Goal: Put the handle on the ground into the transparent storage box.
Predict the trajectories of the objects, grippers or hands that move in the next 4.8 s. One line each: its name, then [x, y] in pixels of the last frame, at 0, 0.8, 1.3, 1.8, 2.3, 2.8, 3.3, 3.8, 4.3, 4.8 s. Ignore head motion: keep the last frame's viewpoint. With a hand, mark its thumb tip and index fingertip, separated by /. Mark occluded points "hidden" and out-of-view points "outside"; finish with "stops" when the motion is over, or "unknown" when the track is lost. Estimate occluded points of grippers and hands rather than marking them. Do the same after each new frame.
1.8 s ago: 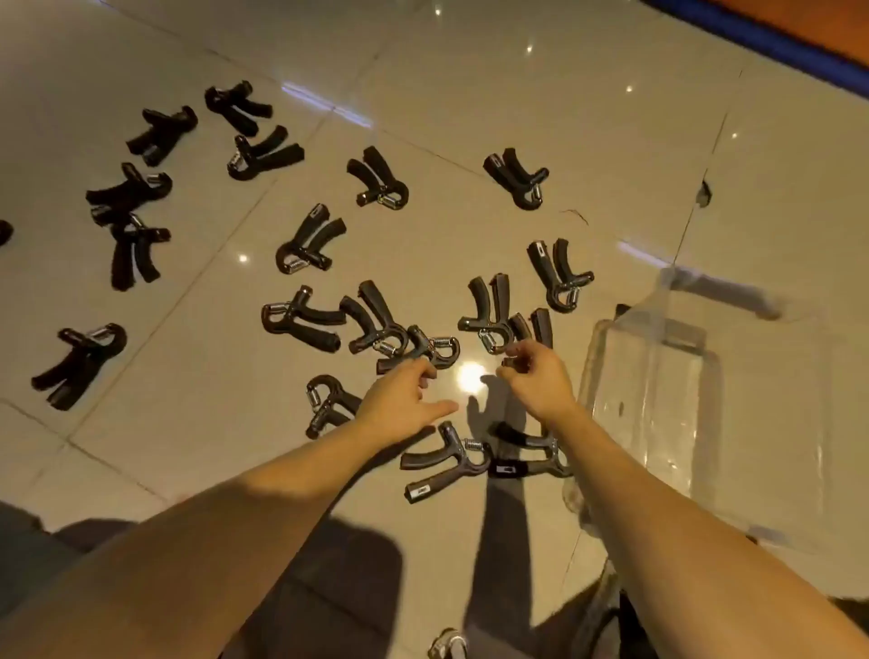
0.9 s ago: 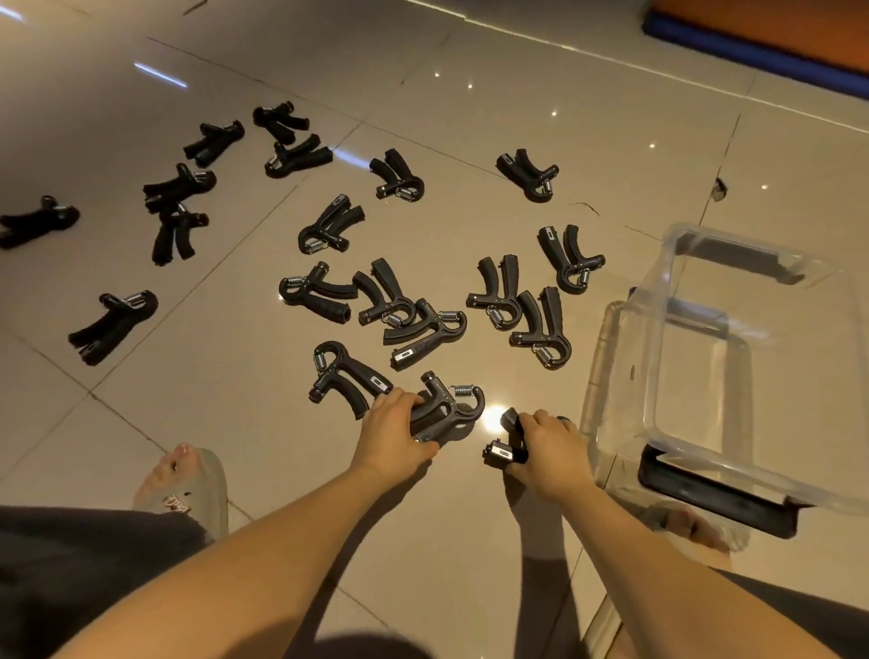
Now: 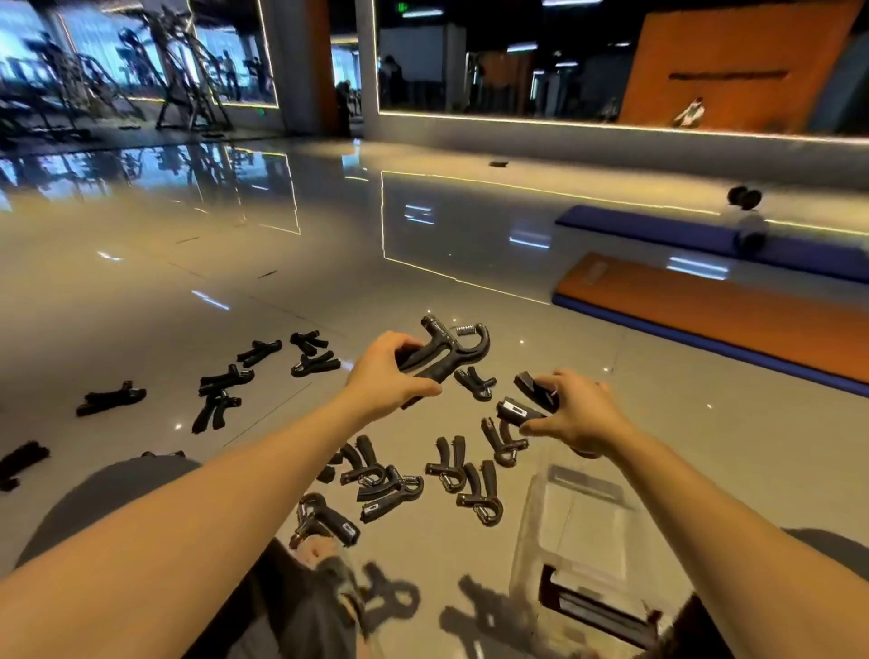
black hand grip strengthener: [445, 351] [602, 495] [608, 562] [597, 599] [589, 595] stops
black hand grip strengthener: [540, 408] [665, 439] [677, 454] [687, 459] [663, 453] [616, 451] [602, 421] [599, 435] [596, 445] [598, 479]
left hand: [440, 389]/[423, 348] [588, 512]/[587, 477] [589, 575]/[590, 554] [584, 603]/[579, 582] [601, 518]/[598, 507] [594, 463]/[600, 445] [569, 414]/[573, 414] [563, 415]/[565, 417] [569, 425]/[570, 427] [555, 473]/[550, 434]
right hand: [514, 423]/[527, 386] [634, 443]/[648, 419] [652, 454]/[668, 437] [662, 455]/[679, 440] [638, 454]/[652, 435] [592, 467]/[598, 439] [627, 452]/[626, 437] [628, 443]/[627, 442] [588, 462]/[596, 422] [595, 497]/[599, 467]

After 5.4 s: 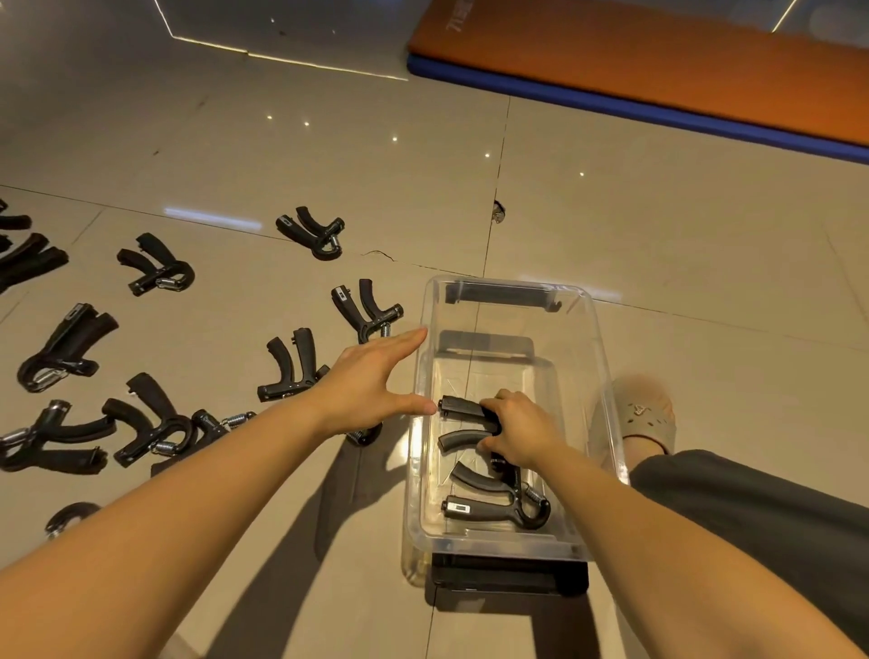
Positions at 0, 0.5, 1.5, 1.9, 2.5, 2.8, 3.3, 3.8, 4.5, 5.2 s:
black hand grip strengthener: [291, 367] [291, 367] [291, 367] [288, 376] [288, 404] [274, 384] [300, 247] [382, 222] [439, 329] [422, 327]
black hand grip strengthener: [360, 431] [349, 413] [334, 388] [340, 390] [342, 387] [326, 356] [383, 199] [507, 351] [471, 377] [493, 387]
left hand: [436, 404]/[425, 321] [437, 419]/[431, 328] [265, 413]/[250, 366] [288, 418]/[283, 372] [278, 421]/[286, 378] [267, 396]/[264, 359] [294, 277]/[274, 227] [358, 250]/[343, 202] [429, 353]/[411, 308] [414, 349]/[401, 309]
right hand: [474, 445]/[479, 414] [479, 456]/[482, 418] [316, 404]/[349, 372] [334, 394]/[359, 375] [345, 397]/[357, 369] [325, 367]/[341, 325] [380, 223]/[394, 155] [498, 367]/[495, 329] [488, 389]/[477, 368] [496, 335]/[492, 306]

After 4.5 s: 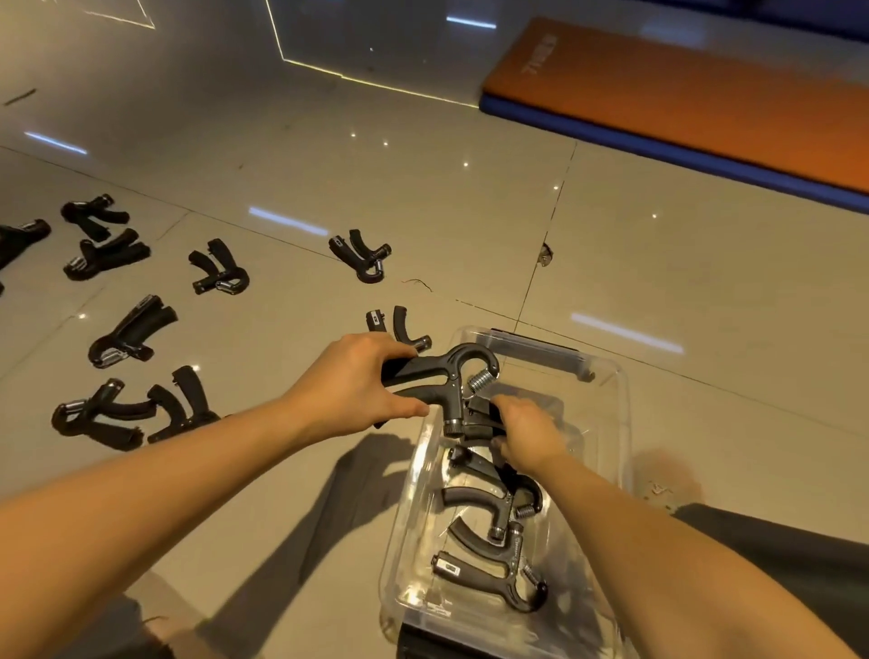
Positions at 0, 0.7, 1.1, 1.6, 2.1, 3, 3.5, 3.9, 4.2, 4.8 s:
black hand grip strengthener: [445, 380] [434, 372] [436, 355] [456, 382] [491, 412] [505, 424] [511, 427] stops
black hand grip strengthener: [485, 424] [499, 442] [499, 442] [499, 442] hidden hidden hidden hidden hidden hidden
black hand grip strengthener: [230, 457] [230, 457] [230, 457] [230, 457] [230, 457] [230, 457] [230, 457] [225, 453] [241, 451] [254, 443]
black hand grip strengthener: [396, 330] [396, 330] [396, 330] [396, 330] [396, 330] [396, 330] [396, 330] [396, 330] [387, 335] [359, 378]
left hand: [434, 401]/[426, 351] [421, 393]/[418, 350] [432, 381]/[438, 307] [437, 405]/[444, 359] [437, 455]/[447, 349] [446, 454]/[459, 358] [327, 370]/[330, 332] [211, 467]/[201, 437] [229, 489]/[213, 452] [236, 469]/[229, 439]
right hand: [502, 439]/[493, 414] [513, 388]/[515, 356] [427, 388]/[438, 322] [455, 411]/[456, 366] [495, 434]/[499, 415] [520, 426]/[526, 395] [394, 312]/[409, 306] [339, 386]/[363, 348] [368, 371]/[398, 333] [370, 393]/[383, 372]

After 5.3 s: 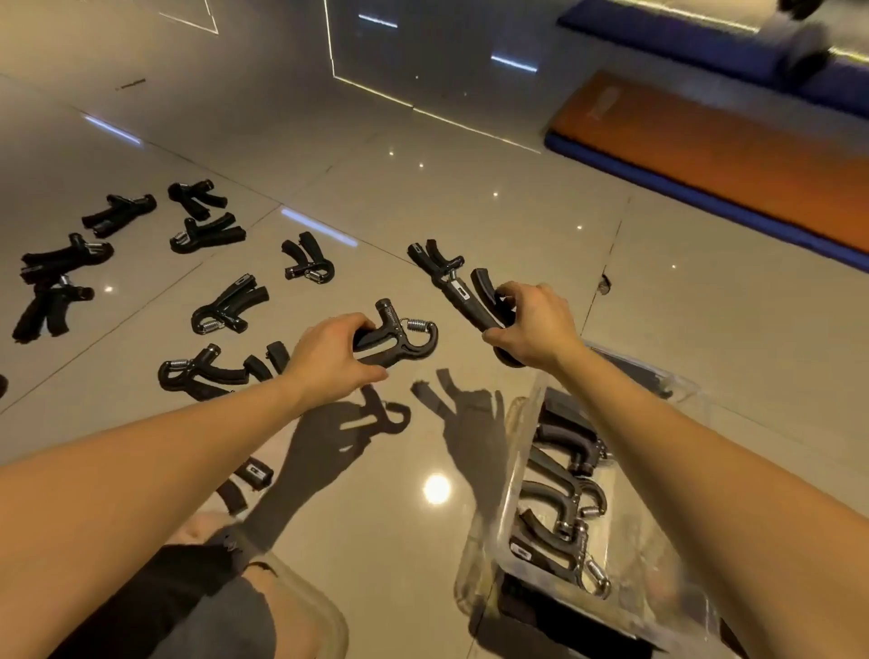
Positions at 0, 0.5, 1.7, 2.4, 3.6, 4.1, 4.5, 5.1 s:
black hand grip strengthener: [395, 338] [546, 363] [613, 381] [611, 387] [654, 402] [675, 372] [673, 393] [643, 402]
black hand grip strengthener: [485, 311] [667, 390] [554, 543] [560, 548] [578, 555] stops
left hand: [390, 372]/[378, 335] [517, 392]/[505, 350] [589, 404]/[586, 363] [589, 403]/[587, 364] [626, 417]/[627, 379] [643, 365]/[630, 342] [630, 366]/[633, 349] [619, 371]/[619, 364]
right hand: [484, 331]/[494, 294] [645, 410]/[664, 362] [555, 569]/[549, 511] [563, 563]/[576, 498] [640, 433]/[668, 392] [675, 388]/[678, 377] [712, 378]/[698, 383] [618, 420]/[641, 373]

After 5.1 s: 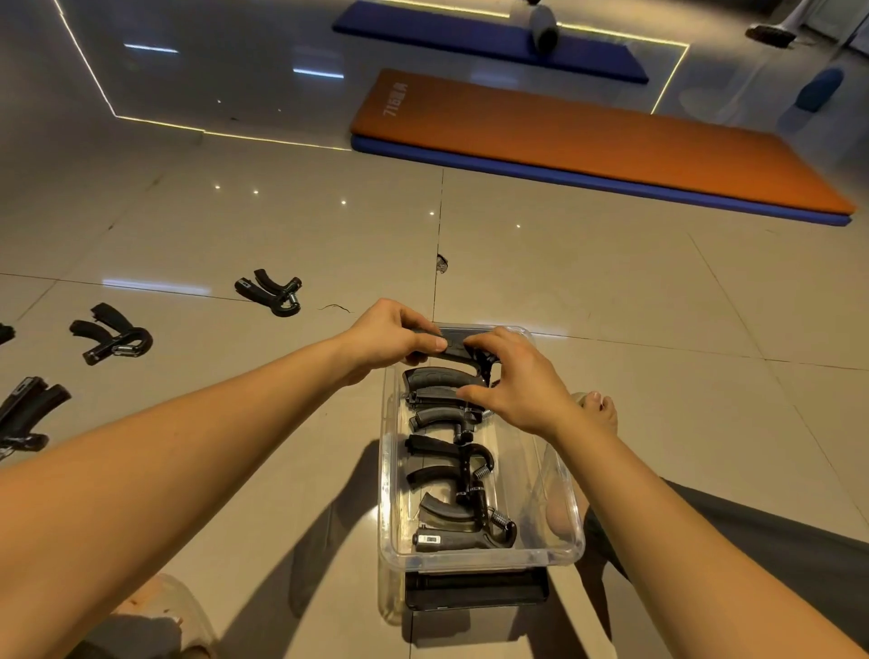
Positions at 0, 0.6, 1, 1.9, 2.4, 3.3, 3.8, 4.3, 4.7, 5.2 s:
black hand grip strengthener: [455, 367] [448, 408] [444, 453] stops
black hand grip strengthener: hidden hidden hidden hidden hidden outside [4, 519] [26, 499] [47, 472] [197, 368]
black hand grip strengthener: hidden hidden hidden hidden [114, 494] [114, 494] [122, 482] [163, 450] [183, 441] [314, 331]
left hand: [443, 343]/[444, 336] [406, 404]/[406, 344] [405, 428]/[402, 340] [403, 433]/[401, 341] [283, 406]/[276, 343] outside [28, 519]/outside [61, 507]/outside [74, 484]/[16, 494] [223, 379]/[170, 378]
right hand: [456, 387]/[464, 338] [454, 428]/[458, 396] [445, 464]/[451, 426] [455, 470]/[459, 439] [341, 339]/[358, 323] [62, 463]/[66, 447] [137, 473]/[96, 462] [172, 464]/[183, 428] [187, 462]/[206, 430] [322, 363]/[345, 329]

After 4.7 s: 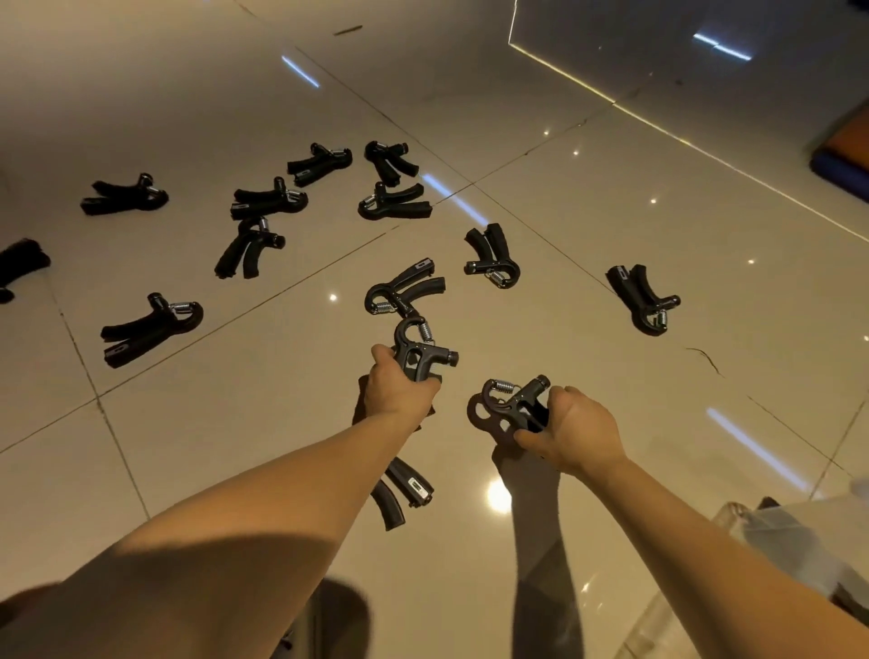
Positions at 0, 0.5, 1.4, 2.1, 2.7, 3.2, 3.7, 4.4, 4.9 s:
black hand grip strengthener: [420, 355] [678, 407] outside [863, 623] [858, 626] outside outside stops
black hand grip strengthener: [517, 405] [833, 452] outside outside outside outside outside outside outside
left hand: [433, 380]/[398, 358] [685, 431]/[623, 386] outside [843, 611]/outside [842, 612]/outside outside outside outside outside
right hand: [518, 431]/[548, 415] [836, 511]/outside outside outside outside outside outside outside outside

